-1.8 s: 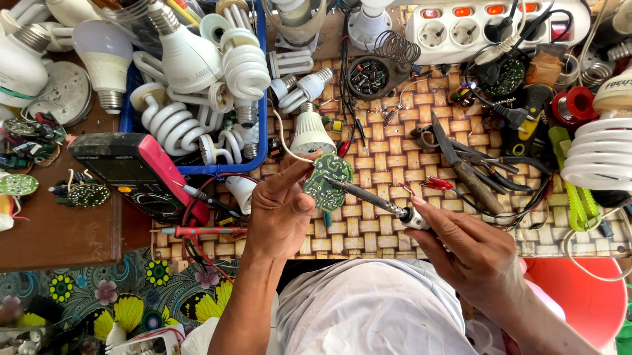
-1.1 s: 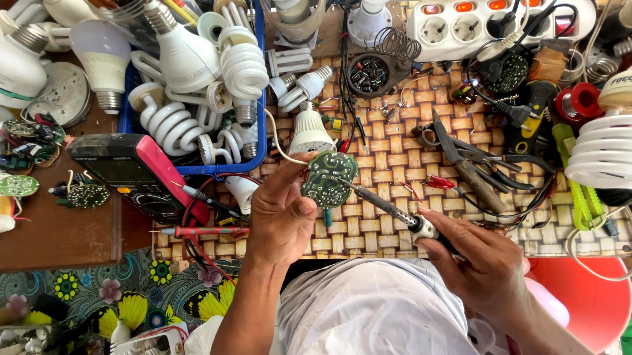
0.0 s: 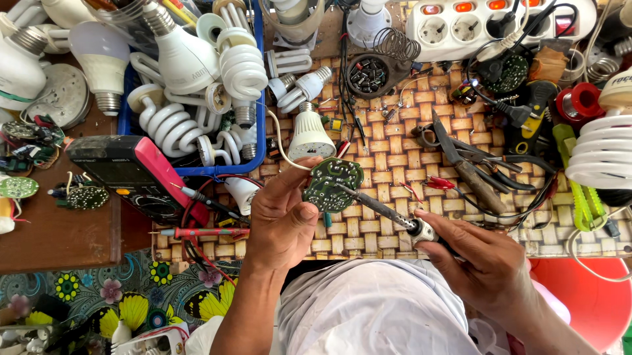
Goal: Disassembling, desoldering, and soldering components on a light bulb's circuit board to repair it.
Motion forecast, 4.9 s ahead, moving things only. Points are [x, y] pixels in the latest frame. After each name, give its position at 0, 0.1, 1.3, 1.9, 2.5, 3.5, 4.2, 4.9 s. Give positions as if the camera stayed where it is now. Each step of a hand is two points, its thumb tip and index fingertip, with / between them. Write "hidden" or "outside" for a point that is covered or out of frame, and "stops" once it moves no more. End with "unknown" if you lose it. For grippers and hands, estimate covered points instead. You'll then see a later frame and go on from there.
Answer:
round green circuit board with white wires: [333, 184] [333, 185] [347, 182] [347, 184] [346, 177] [345, 178] [346, 175] [345, 183]
soldering iron: [415, 227] [415, 227] [422, 220] [418, 226] [416, 219] [418, 220] [423, 217] [426, 215]
left hand: [311, 210]/[314, 163] [312, 211]/[316, 163] [329, 206]/[332, 159] [323, 200]/[336, 159] [314, 191]/[332, 153] [332, 189]/[331, 154] [335, 192]/[331, 159] [331, 197]/[327, 174]
right hand: [424, 247]/[423, 217] [427, 250]/[425, 219] [432, 240]/[431, 212] [427, 246]/[426, 213] [426, 237]/[424, 210] [428, 240]/[427, 211] [432, 236]/[429, 206] [420, 245]/[426, 204]

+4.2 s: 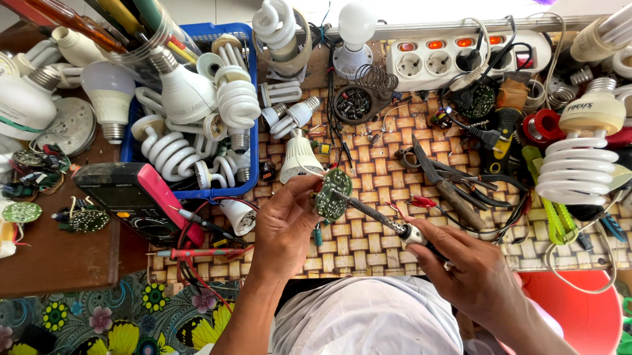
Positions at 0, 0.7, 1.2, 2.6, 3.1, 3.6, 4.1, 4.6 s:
round green circuit board with white wires: [333, 194] [332, 201] [357, 213] [333, 201] [334, 198] [360, 210] [375, 195] [365, 196]
soldering iron: [406, 232] [408, 230] [372, 196] [413, 236] [409, 233] [377, 195] [396, 174] [383, 177]
small yellow component: hidden hidden hidden hidden hidden hidden [335, 206] [289, 198]
left hand: [323, 210]/[319, 180] [319, 215]/[316, 194] [346, 225]/[340, 202] [316, 206]/[323, 185] [320, 206]/[323, 183] [353, 213]/[354, 193] [336, 217]/[331, 198] [289, 203]/[286, 193]
right hand: [415, 250]/[410, 222] [403, 259]/[408, 220] [353, 241]/[367, 182] [420, 254]/[418, 225] [417, 252]/[413, 224] [355, 240]/[379, 181] [379, 215]/[387, 168] [373, 216]/[381, 168]

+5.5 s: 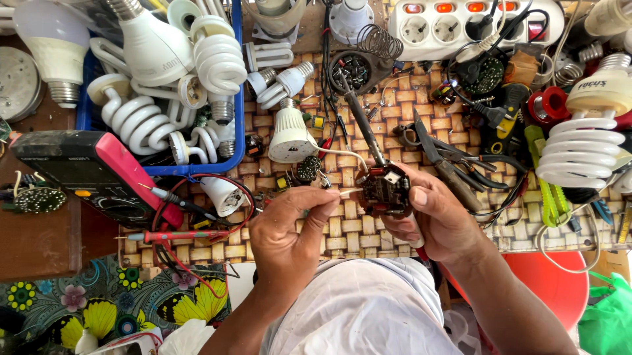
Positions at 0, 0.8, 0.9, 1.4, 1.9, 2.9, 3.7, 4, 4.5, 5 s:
round green circuit board with white wires: [385, 190] [405, 185] [401, 187] [386, 209] [372, 221] [365, 199] [329, 177] [322, 176] [354, 195] [374, 200]
soldering iron: [380, 161] [401, 156] [400, 156] [402, 181] [385, 207] [392, 174] [396, 219] [391, 226] [407, 193] [404, 171]
left hand: [331, 203]/[334, 198] [347, 214]/[337, 190] [345, 215]/[322, 191] [362, 206]/[371, 194] [355, 211]/[364, 202] [344, 214]/[346, 203] [309, 200]/[306, 186] [302, 199]/[299, 187] [332, 210]/[333, 199] [340, 207]/[359, 186]
right hand: [413, 198]/[365, 171] [436, 195]/[380, 162] [430, 198]/[379, 170] [393, 238]/[383, 171] [382, 242]/[375, 186] [381, 210]/[388, 160] [407, 238]/[401, 204] [402, 246]/[397, 213] [391, 220]/[401, 187] [388, 202]/[388, 178]

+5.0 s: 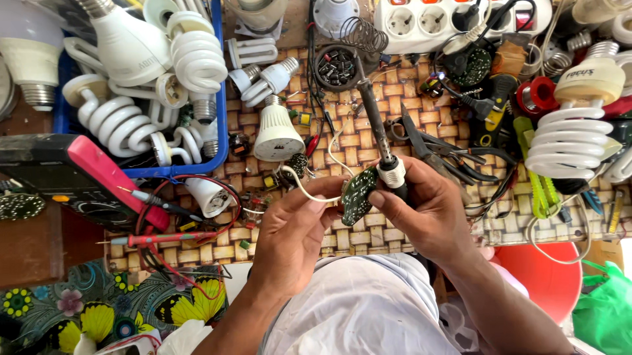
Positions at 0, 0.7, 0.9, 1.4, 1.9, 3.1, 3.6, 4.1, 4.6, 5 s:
round green circuit board with white wires: [358, 195] [344, 190] [332, 188] [322, 175] [324, 176] [348, 187] [335, 177] [301, 162] [303, 161] [305, 166]
soldering iron: [389, 165] [396, 174] [399, 198] [386, 213] [393, 213] [379, 156] [376, 158] [383, 214] [381, 218] [385, 221]
left hand: [322, 203]/[342, 181] [321, 202]/[329, 167] [308, 199]/[316, 166] [304, 197]/[308, 165] [294, 183]/[303, 177] [332, 208]/[331, 191] [315, 199]/[309, 172] [283, 189]/[276, 167] [285, 192]/[271, 175] [288, 196]/[274, 178]
right hand: [374, 197]/[373, 172] [395, 198]/[385, 176] [412, 216]/[403, 183] [395, 230]/[391, 201] [400, 230]/[397, 204] [371, 184]/[370, 172] [381, 183]/[371, 164] [392, 233]/[387, 202] [393, 237]/[384, 207] [393, 240]/[387, 208]

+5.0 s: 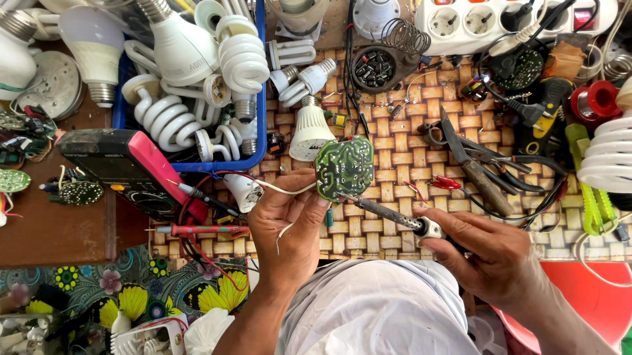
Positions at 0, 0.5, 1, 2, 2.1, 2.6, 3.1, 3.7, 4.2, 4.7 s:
round green circuit board with white wires: [344, 169] [344, 164] [347, 170] [360, 176] [363, 176] [368, 176] [359, 176] [365, 183] stops
soldering iron: [421, 227] [425, 222] [425, 227] [456, 233] [444, 224] [431, 231] [433, 230] [425, 234] stops
left hand: [325, 197]/[313, 178] [327, 197]/[316, 174] [328, 198]/[327, 168] [335, 200]/[336, 174] [338, 200]/[340, 176] [342, 201]/[347, 178] [339, 207]/[338, 184] [339, 204]/[344, 183] stops
right hand: [428, 248]/[424, 214] [428, 243]/[427, 211] [437, 249]/[427, 216] [466, 250]/[451, 224] [457, 244]/[447, 213] [442, 250]/[435, 219] [446, 248]/[439, 220] [439, 253]/[429, 225] [434, 255]/[428, 221] [429, 251]/[434, 220]

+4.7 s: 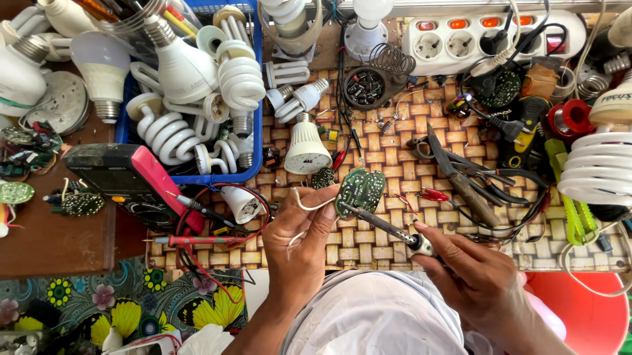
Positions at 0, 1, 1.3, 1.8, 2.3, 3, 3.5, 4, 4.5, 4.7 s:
round green circuit board with white wires: [360, 192] [362, 190] [365, 193] [336, 193] [322, 214] [322, 214] [322, 214] hidden hidden hidden
soldering iron: [415, 242] [415, 240] [417, 245] [428, 183] [393, 145] stops
tiny wire-lead component: hidden hidden hidden hidden [340, 189] [337, 188] [233, 237] [162, 267] [177, 259] [182, 256]
black multimeter probe: [199, 207] [199, 207] [199, 207] [199, 207] [199, 207] [199, 207] [199, 207] [202, 211] [196, 227] [208, 210]
left hand: [332, 209]/[337, 191] [330, 203]/[337, 187] [333, 202]/[341, 193] [322, 204]/[327, 188] [337, 197]/[332, 180] [337, 192]/[334, 184] [232, 241]/[232, 230] [159, 278]/[160, 268] [172, 269]/[175, 257] [178, 265]/[181, 253]
right hand: [420, 260]/[424, 230] [421, 258]/[418, 232] [423, 264]/[422, 235] [431, 208]/[435, 177] [390, 161]/[399, 140] [347, 184]/[345, 183] [239, 233]/[239, 229] [196, 229]/[197, 210] [177, 246]/[169, 226] [194, 233]/[186, 218]

